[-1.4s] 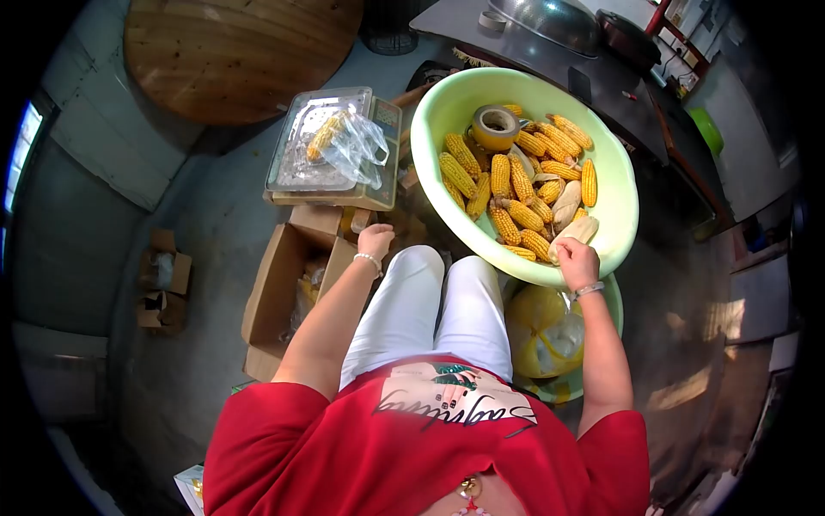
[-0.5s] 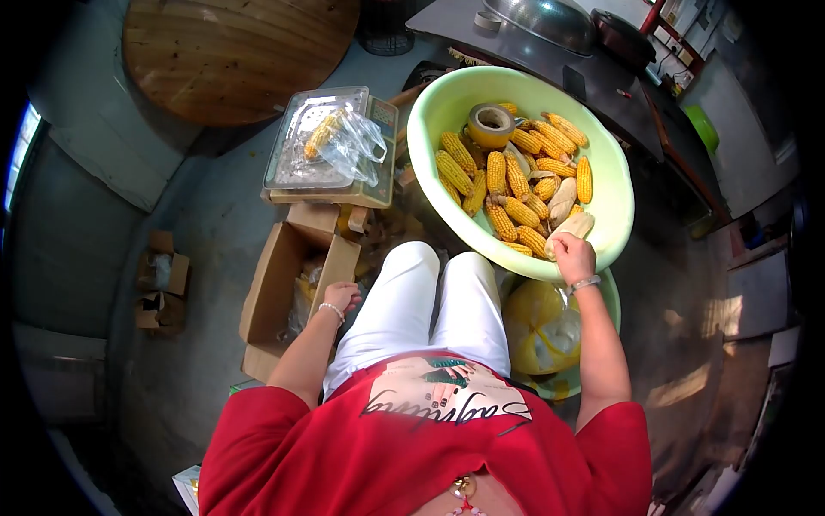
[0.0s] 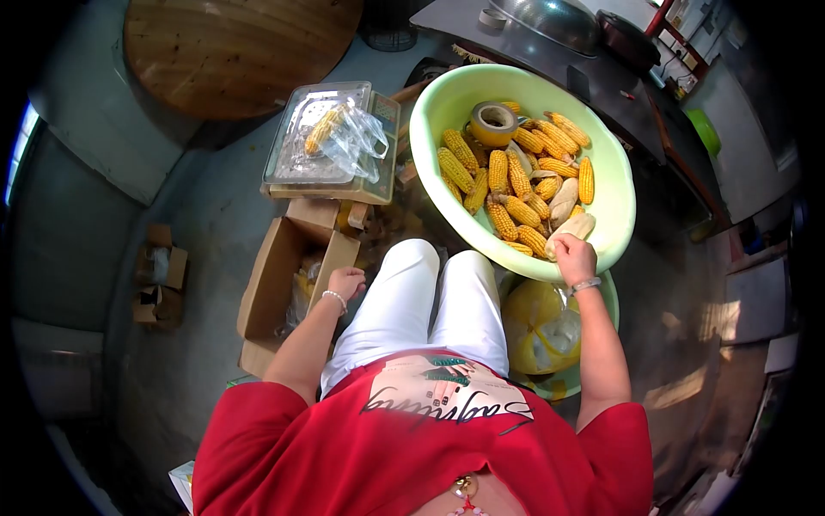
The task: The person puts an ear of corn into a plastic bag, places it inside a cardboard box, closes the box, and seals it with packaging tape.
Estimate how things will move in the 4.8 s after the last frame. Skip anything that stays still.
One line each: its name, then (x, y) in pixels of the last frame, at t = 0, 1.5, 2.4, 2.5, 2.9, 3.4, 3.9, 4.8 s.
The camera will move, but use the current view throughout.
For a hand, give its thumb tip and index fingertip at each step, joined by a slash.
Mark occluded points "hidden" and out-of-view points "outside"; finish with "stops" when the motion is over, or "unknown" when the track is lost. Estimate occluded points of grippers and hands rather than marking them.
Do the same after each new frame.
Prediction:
ear of corn in clear plastic bag: (327, 132) (327, 132) (330, 130) (330, 131) (324, 126) (331, 131) (467, 124) (518, 230)
left hand: (362, 277)/(364, 274) (365, 180)/(369, 177) (377, 165)/(378, 143) (375, 162)/(375, 153) (359, 136)/(360, 137) (318, 67)/(318, 65) (491, 52)/(492, 50) (510, 182)/(516, 183)

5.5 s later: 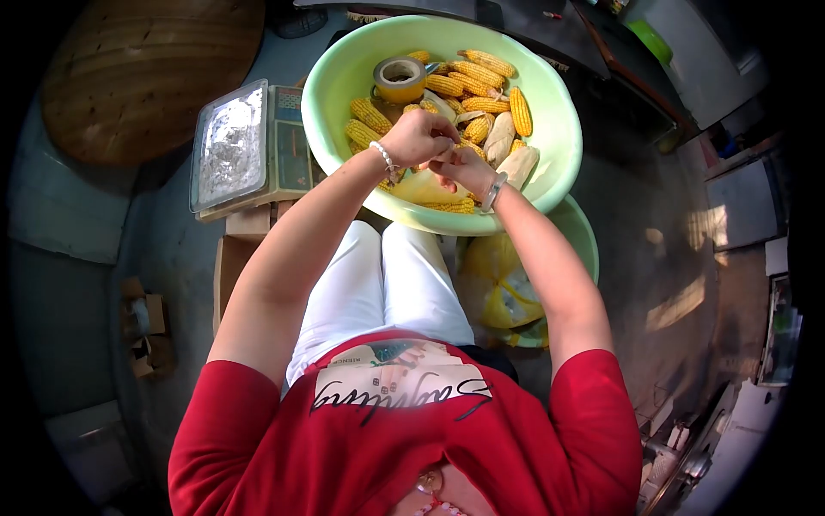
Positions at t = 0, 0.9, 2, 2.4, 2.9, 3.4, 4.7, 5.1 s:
ear of corn in clear plastic bag: (428, 188) (430, 190) (429, 188) (430, 194) (436, 195) (407, 160) (250, 299) (254, 292)
long brown cardboard box: (241, 264) (241, 264) (241, 264) (241, 264) (241, 264) (241, 264) (241, 264) (224, 303)
left hand: (447, 148)/(451, 140) (442, 167)/(440, 166) (423, 150)/(422, 146) (443, 171)/(442, 163) (448, 171)/(445, 169) (415, 119)/(413, 126) (220, 276)/(220, 277) (233, 285)/(235, 285)
right hand: (431, 161)/(428, 172) (445, 154)/(437, 158) (441, 164)/(445, 159) (444, 158)/(445, 153) (444, 145)/(446, 148) (460, 135)/(458, 136) (267, 268)/(268, 267) (266, 255)/(265, 257)

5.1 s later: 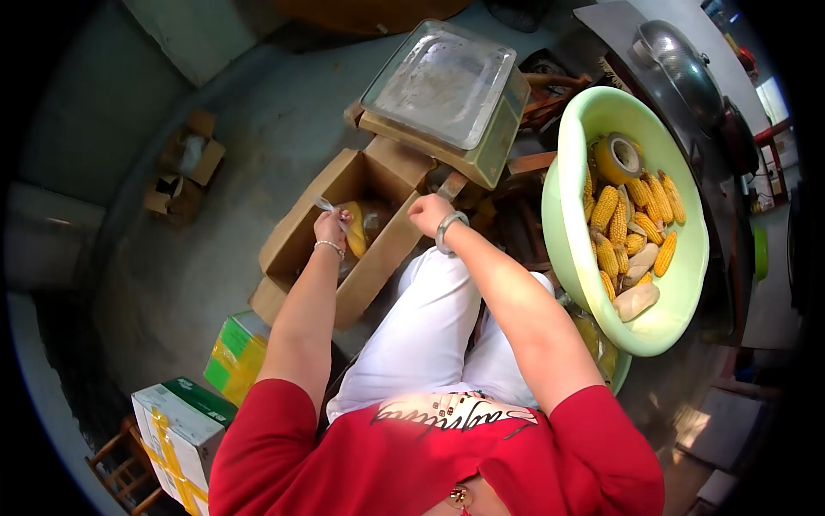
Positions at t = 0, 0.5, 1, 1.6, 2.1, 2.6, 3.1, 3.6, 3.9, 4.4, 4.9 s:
ear of corn in clear plastic bag: (353, 230) (357, 244) (350, 243) (335, 234) (330, 244) (324, 241) (321, 239) (316, 252) stops
long brown cardboard box: (346, 235) (340, 235) (334, 236) (319, 236) (319, 239) (314, 242) (312, 242) (311, 242) (310, 243) (310, 245) (308, 250)
left hand: (337, 207)/(339, 209) (343, 225)/(343, 224) (334, 225)/(336, 226) (325, 234)/(327, 234) (322, 255)/(318, 258) (333, 258)/(328, 256) (348, 244)/(345, 244) (348, 253)/(343, 263) (341, 259)/(334, 271) (326, 231)/(330, 234) (346, 201)/(347, 208)
right hand: (416, 215)/(410, 214) (409, 191)/(414, 185) (394, 204)/(398, 197) (383, 210)/(385, 211) (381, 195)/(389, 194) (373, 191)/(375, 181) (369, 197)/(363, 180) (368, 210)/(358, 186) (368, 211)/(358, 187) (366, 205)/(362, 183) (362, 221)/(353, 194)

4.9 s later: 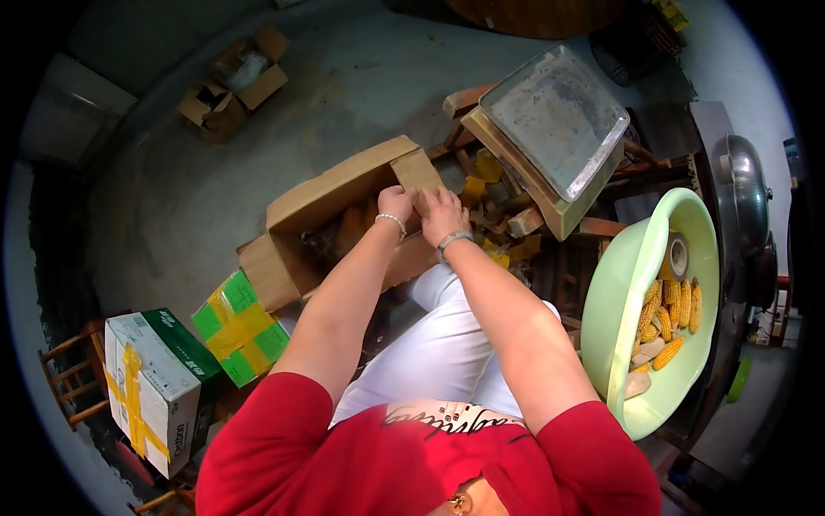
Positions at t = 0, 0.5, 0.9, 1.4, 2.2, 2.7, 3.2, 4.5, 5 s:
strip of yellow packing tape: hidden hidden hidden hidden hidden hidden (386, 294) (385, 262) (394, 257)
left hand: (411, 190)/(410, 198) (321, 223)/(300, 203) (256, 269)/(226, 261) (277, 243)/(270, 238) (299, 245)/(292, 232) (293, 252)/(277, 255) (296, 255)/(282, 261) stops
right hand: (426, 221)/(427, 190) (430, 226)/(434, 190) (430, 216)/(435, 185) (433, 211)/(435, 187) (417, 223)/(422, 191) (440, 217)/(456, 203) (439, 220)/(461, 215) (314, 296)/(305, 287) (332, 312)/(336, 310)

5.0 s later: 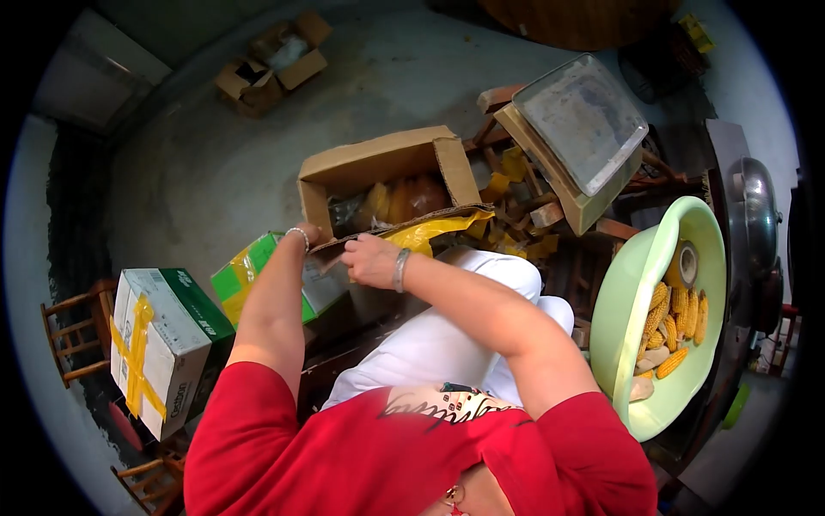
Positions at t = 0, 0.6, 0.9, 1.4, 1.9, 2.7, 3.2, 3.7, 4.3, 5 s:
strip of yellow packing tape: (423, 232) (547, 195) (575, 200) (678, 207) (674, 265) stops
left hand: (322, 228)/(314, 235) (321, 227)/(322, 239) (317, 227)/(312, 237) (318, 228)/(314, 239) (320, 227)/(316, 239) (318, 226)/(315, 236) (321, 225)/(317, 235) (325, 230)/(316, 236) (315, 232)/(306, 218) (313, 188)/(302, 170)
right hand: (360, 276)/(363, 275) (624, 166)/(623, 168) (673, 205)/(674, 202) (751, 245)/(751, 242) (655, 335)/(660, 338) (710, 335)/(711, 337) (479, 220)/(466, 207) (452, 210)/(447, 198) (439, 190)/(446, 176) (450, 212)/(438, 199)

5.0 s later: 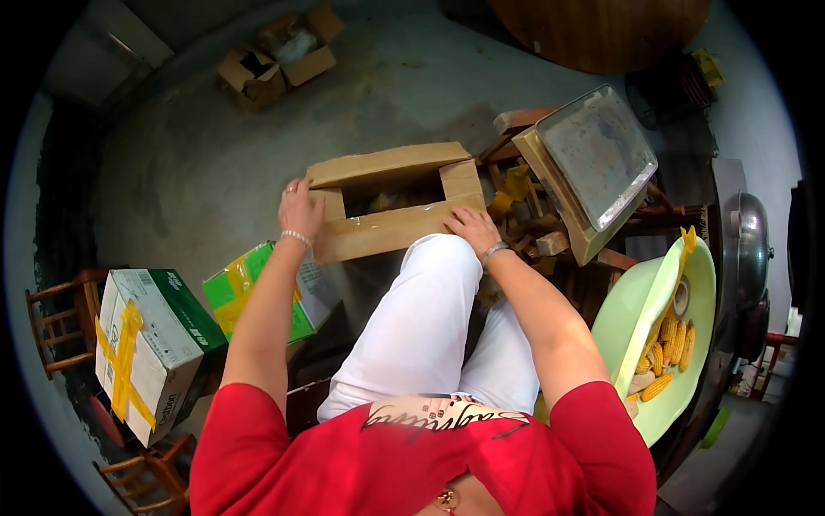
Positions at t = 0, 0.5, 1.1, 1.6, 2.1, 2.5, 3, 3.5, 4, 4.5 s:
long brown cardboard box: (393, 201) (401, 200) (406, 210) (402, 206) (403, 205) (405, 206) (408, 205) (418, 207) (415, 208) (409, 205)
strip of yellow packing tape: (672, 294) (672, 294) (672, 294) (672, 294) (672, 294) (672, 294) (672, 294) (672, 294) (669, 307) (731, 255)
left hand: (319, 199)/(309, 179) (376, 155)/(364, 141) (376, 177)/(379, 169) (379, 212)/(387, 201) (393, 216)/(394, 194) (403, 224)/(402, 196) (397, 220)/(401, 196) (400, 207)/(402, 200) (406, 213)/(409, 203) (407, 208)/(408, 199)
right hand: (459, 235)/(448, 221) (452, 237)/(448, 223) (453, 236)/(448, 223) (463, 232)/(457, 208) (463, 238)/(452, 195) (461, 230)/(450, 196) (498, 256)/(491, 240) (695, 280)/(706, 273) (670, 299)/(672, 296) (723, 259)/(727, 245)

